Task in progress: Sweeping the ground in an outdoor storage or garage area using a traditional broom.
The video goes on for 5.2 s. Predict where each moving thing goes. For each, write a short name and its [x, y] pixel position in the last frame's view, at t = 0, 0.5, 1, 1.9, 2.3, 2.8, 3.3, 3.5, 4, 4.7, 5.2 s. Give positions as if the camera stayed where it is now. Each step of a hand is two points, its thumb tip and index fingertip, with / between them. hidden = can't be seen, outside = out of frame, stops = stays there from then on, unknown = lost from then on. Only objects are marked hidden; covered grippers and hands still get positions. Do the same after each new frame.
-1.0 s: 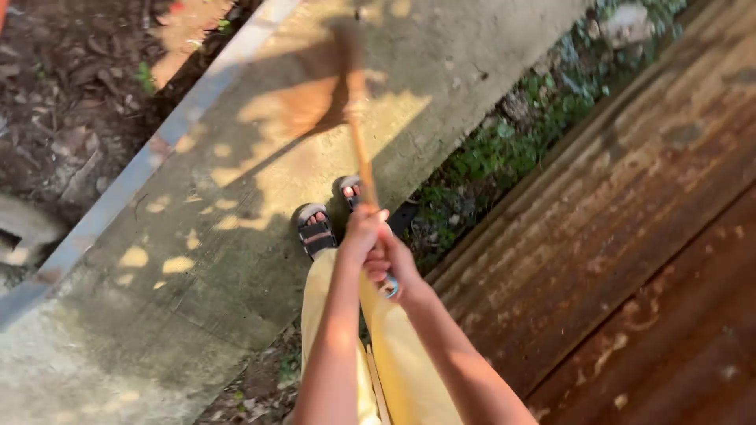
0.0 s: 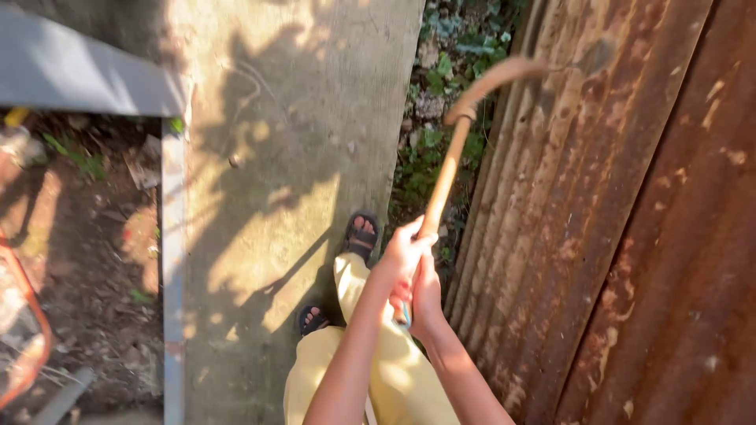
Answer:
wooden-handled broom: [455, 148] [282, 6] outside [413, 107] [424, 352] [392, 369] outside outside outside outside outside
left hand: [429, 235]/[426, 218] [327, 95]/[325, 104] [369, 11]/[352, 2] [374, 179]/[366, 189] [332, 367]/[319, 361] [320, 371]/[312, 353] outside outside outside outside outside
right hand: [424, 247]/[400, 264] [341, 94]/[339, 116] [384, 16]/[366, 29] [392, 202]/[371, 207] [334, 390]/[311, 383] [320, 395]/[311, 390] outside outside outside outside outside

